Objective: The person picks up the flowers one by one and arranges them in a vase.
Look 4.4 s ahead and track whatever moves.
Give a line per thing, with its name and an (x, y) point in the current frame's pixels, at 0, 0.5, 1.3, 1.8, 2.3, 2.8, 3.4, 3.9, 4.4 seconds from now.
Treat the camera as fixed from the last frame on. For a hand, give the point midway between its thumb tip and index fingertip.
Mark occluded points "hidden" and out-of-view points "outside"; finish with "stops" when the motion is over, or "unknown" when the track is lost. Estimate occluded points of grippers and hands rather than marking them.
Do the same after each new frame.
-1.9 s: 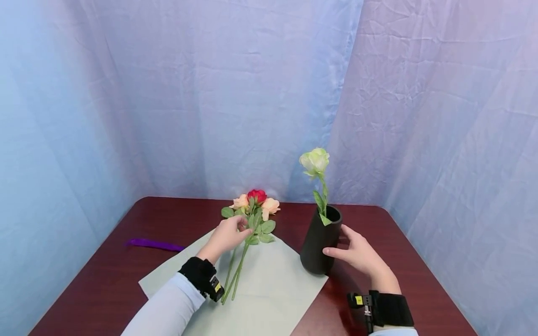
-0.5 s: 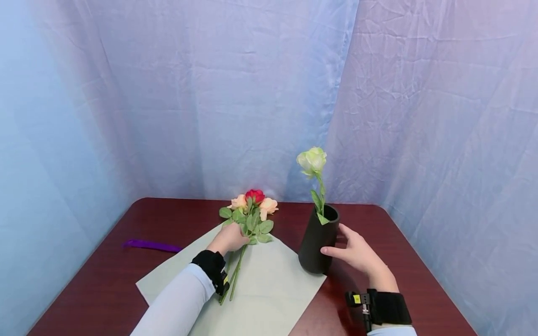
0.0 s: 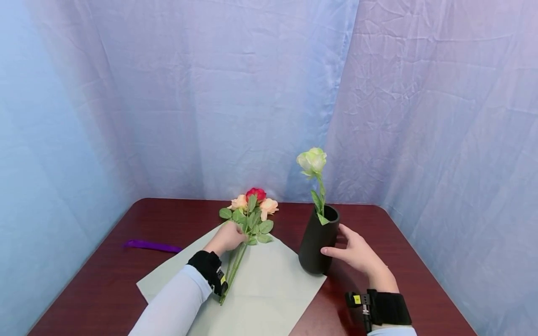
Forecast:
red rose: (251, 217) (254, 212) (265, 233) stops
left hand: (243, 237) (246, 234) (246, 253) (245, 252) (252, 229) (263, 230) (264, 240) stops

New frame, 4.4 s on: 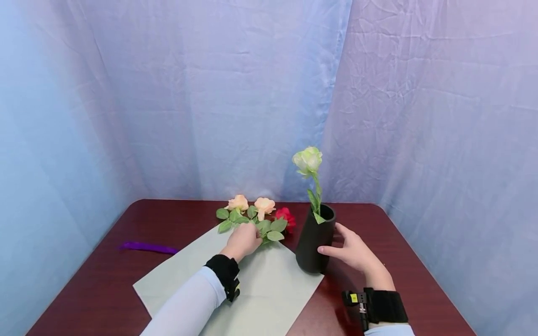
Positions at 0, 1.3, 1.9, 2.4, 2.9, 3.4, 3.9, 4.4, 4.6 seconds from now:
red rose: (264, 234) (257, 210) (249, 201) (243, 197) (234, 186) (226, 176) (220, 170) (216, 164) (216, 161)
left hand: (258, 239) (258, 215) (250, 202) (244, 195) (235, 187) (228, 178) (224, 170) (220, 163) (221, 162)

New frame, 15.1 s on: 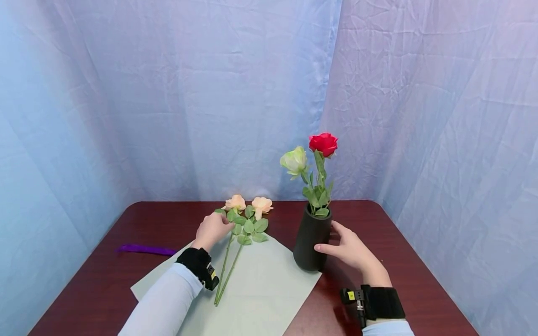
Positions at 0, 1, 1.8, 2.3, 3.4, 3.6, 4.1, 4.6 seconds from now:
peach rose: (233, 225) (233, 224) (231, 222) (233, 215) (238, 211) (238, 211) (238, 207) (238, 205)
left hand: (233, 227) (231, 235) (228, 232) (229, 228) (237, 219) (238, 218) (237, 215) (238, 212)

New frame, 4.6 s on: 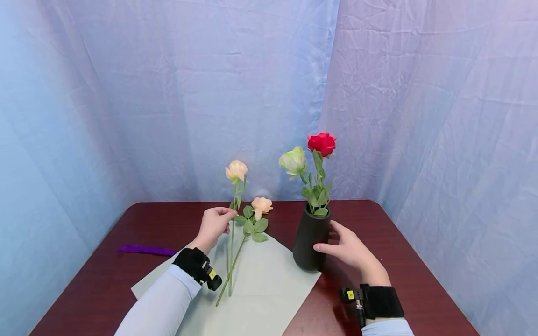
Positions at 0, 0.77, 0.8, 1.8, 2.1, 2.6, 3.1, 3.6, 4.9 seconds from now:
peach rose: (235, 204) (233, 198) (232, 198) (231, 183) (229, 176) (228, 170) (222, 163) (222, 157) (234, 155)
left hand: (238, 212) (239, 203) (239, 203) (236, 187) (236, 181) (236, 175) (228, 169) (228, 166) (242, 163)

